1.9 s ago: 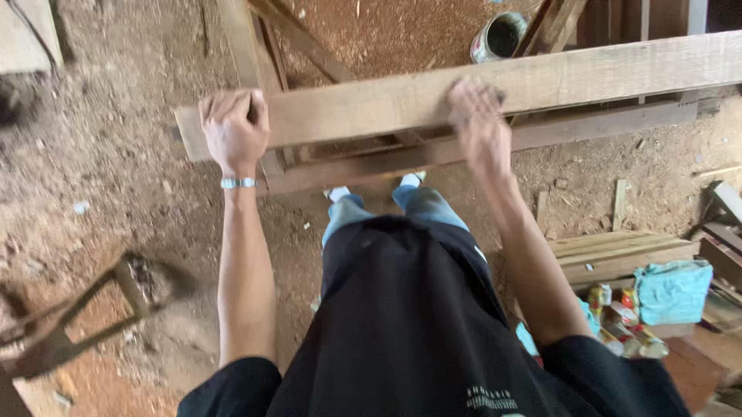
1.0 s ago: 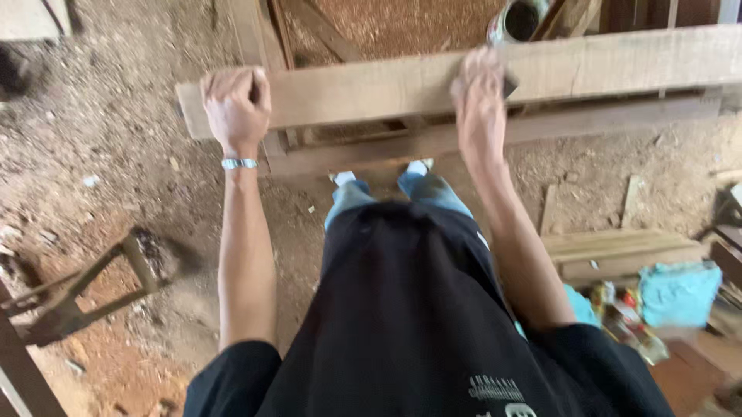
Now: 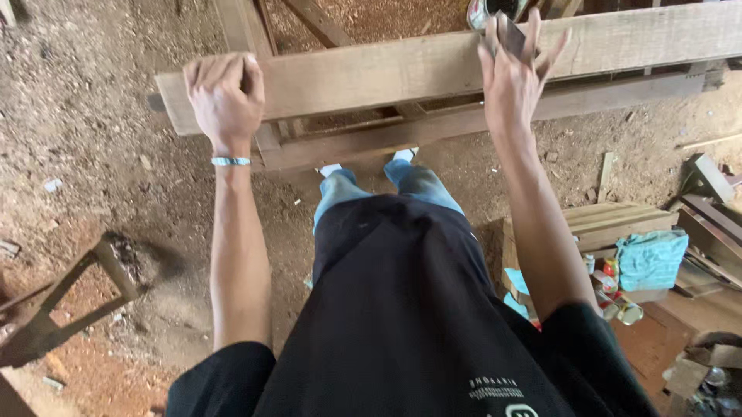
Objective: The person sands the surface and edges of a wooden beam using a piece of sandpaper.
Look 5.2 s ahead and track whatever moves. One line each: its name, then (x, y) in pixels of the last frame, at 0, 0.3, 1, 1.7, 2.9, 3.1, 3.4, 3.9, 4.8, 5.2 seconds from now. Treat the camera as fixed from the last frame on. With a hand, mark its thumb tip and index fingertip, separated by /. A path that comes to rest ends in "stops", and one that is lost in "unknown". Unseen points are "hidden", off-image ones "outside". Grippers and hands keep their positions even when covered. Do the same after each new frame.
dark square piece of sandpaper: (507, 37) (511, 61) (485, 58) (491, 63) (509, 27) (483, 86) (474, 90) (457, 98) (432, 47) (435, 47)
left hand: (247, 62)/(249, 62) (251, 64)/(254, 71) (247, 55)/(250, 63) (255, 52)/(257, 59) (253, 49)/(257, 57) (258, 51)/(257, 60) (253, 49)/(255, 52) (477, 101)/(462, 62) (454, 59)/(442, 36) (459, 77)/(469, 50)
right hand: (486, 57)/(489, 35) (487, 68)/(491, 48) (468, 58)/(473, 46) (472, 66)/(478, 50) (489, 39)/(498, 17) (458, 86)/(467, 62) (517, 12)/(524, 1) (501, 61)/(471, 56) outside/(555, 12) outside/(549, 7)

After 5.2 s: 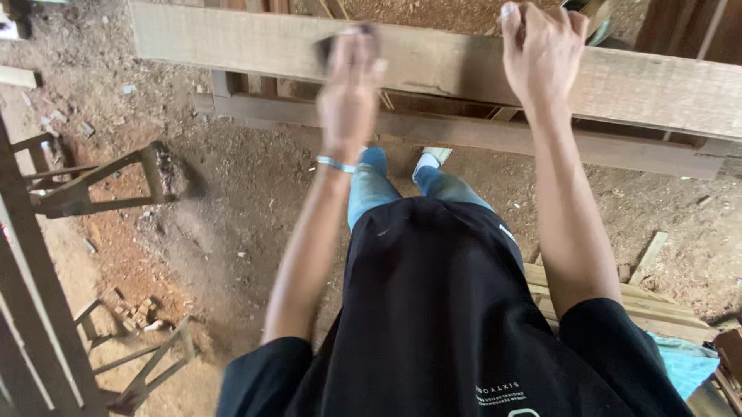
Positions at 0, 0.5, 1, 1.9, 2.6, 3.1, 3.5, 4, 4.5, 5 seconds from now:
dark square piece of sandpaper: (347, 49) (399, 73) (344, 75) (339, 97) (337, 67) (334, 60) (331, 60) (346, 51) (353, 61) (307, 47)
left hand: (381, 84)/(381, 57) (420, 92)/(422, 65) (364, 97)/(363, 67) (358, 115)/(354, 86) (367, 82)/(353, 48) (359, 81)/(348, 39) (355, 83)/(350, 41) (369, 79)/(366, 40) (363, 83)/(371, 53) (316, 49)/(310, 43)
right hand: (515, 10)/(516, 27) (505, 10)/(513, 50) (501, 11)/(520, 61) (502, 20)/(518, 64) (483, 5)/(502, 53) outside/(496, 47) outside/(493, 45) outside/(497, 45) outside/(509, 39) outside/(517, 47)

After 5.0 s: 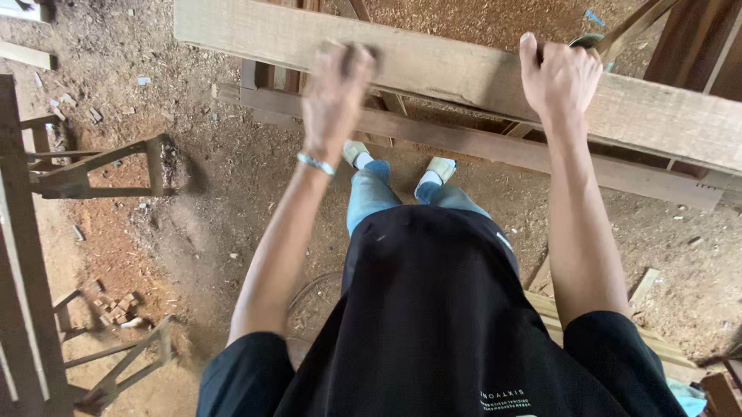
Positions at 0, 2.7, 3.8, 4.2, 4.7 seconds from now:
dark square piece of sandpaper: (351, 60) (480, 50) (492, 21) (496, 33) (507, 33)
left hand: (361, 63)/(354, 57) (483, 78)/(504, 50) (512, 58)/(512, 16) (522, 53)/(519, 17) (527, 55)/(524, 20)

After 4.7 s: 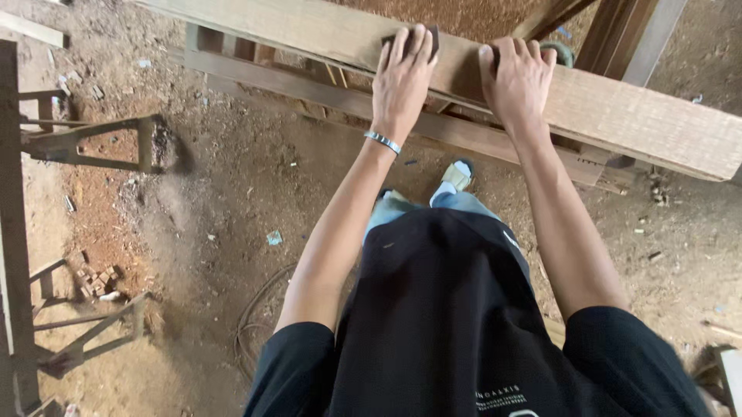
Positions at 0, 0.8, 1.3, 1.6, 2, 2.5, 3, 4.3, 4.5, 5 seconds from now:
dark square piece of sandpaper: (412, 45) (413, 77) (409, 69) (420, 73) (421, 80) (419, 76) (419, 73) (431, 77) (399, 41) (385, 42)
left hand: (431, 66)/(425, 34) (422, 94)/(431, 62) (421, 85)/(429, 54) (431, 91)/(437, 57) (433, 97)/(437, 65) (431, 90)/(433, 60) (436, 88)/(435, 54) (434, 90)/(440, 60) (421, 55)/(418, 27) (409, 58)/(404, 30)
right hand: (490, 44)/(498, 53) (492, 50)/(505, 48) (494, 52)/(505, 47) (494, 50)/(505, 45) stops

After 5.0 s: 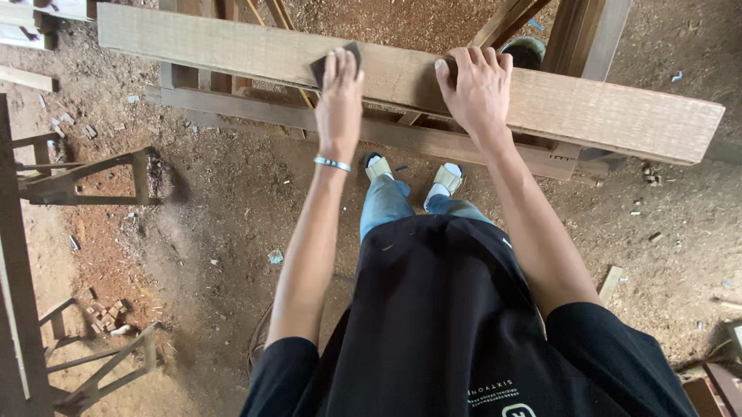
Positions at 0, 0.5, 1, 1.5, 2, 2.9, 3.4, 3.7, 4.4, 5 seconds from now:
dark square piece of sandpaper: (336, 65) (376, 122) (389, 140) (454, 94) (391, 97) (393, 88) (404, 73) (404, 77) (413, 62) (388, 54)
left hand: (362, 77)/(353, 52) (362, 114)/(369, 109) (379, 121)/(382, 123) (295, 81)/(296, 72) (327, 104)/(322, 34) (327, 100)/(318, 26) (324, 100)/(316, 29) (331, 96)/(323, 25) (364, 100)/(370, 40) (330, 96)/(320, 26)
right hand: (439, 61)/(454, 58) (453, 54)/(444, 48) (384, 141)/(390, 123) (440, 94)/(450, 77) (387, 108)/(389, 77) (392, 100)/(388, 68) (382, 80)/(397, 50) (380, 88)/(395, 58) (388, 70)/(395, 50) (367, 68)/(373, 51)

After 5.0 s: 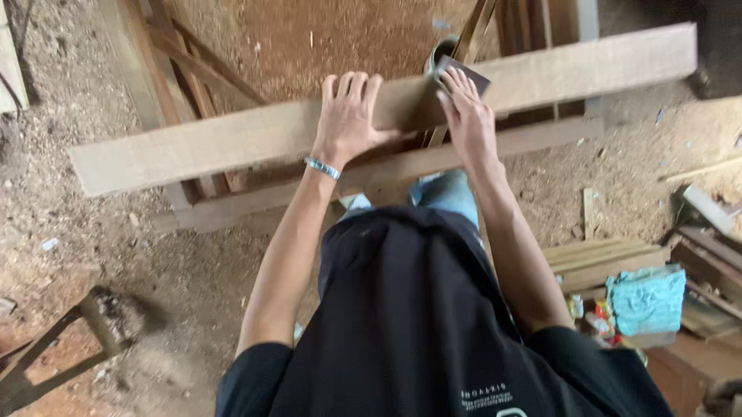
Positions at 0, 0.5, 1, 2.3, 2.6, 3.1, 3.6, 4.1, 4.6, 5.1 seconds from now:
dark square piece of sandpaper: (463, 79) (477, 84) (501, 75) (487, 56) (484, 93) (464, 106) (466, 114) (468, 119) (556, 71) (493, 29)
left hand: (396, 137)/(377, 73) (403, 131)/(372, 74) (397, 131)/(365, 75) (398, 132)/(369, 69) (399, 137)/(370, 74) (415, 135)/(380, 59) (421, 134)/(406, 69) (418, 136)/(407, 75) (555, 102)/(539, 60) (482, 49)/(490, 25)
right hand: (441, 99)/(441, 81) (477, 89)/(472, 71) (491, 79)/(495, 64) (464, 63)/(472, 46) (463, 112)/(466, 89) (441, 118)/(449, 94) (444, 119)/(452, 91) (446, 128)/(450, 102) (588, 67)/(559, 64) outside

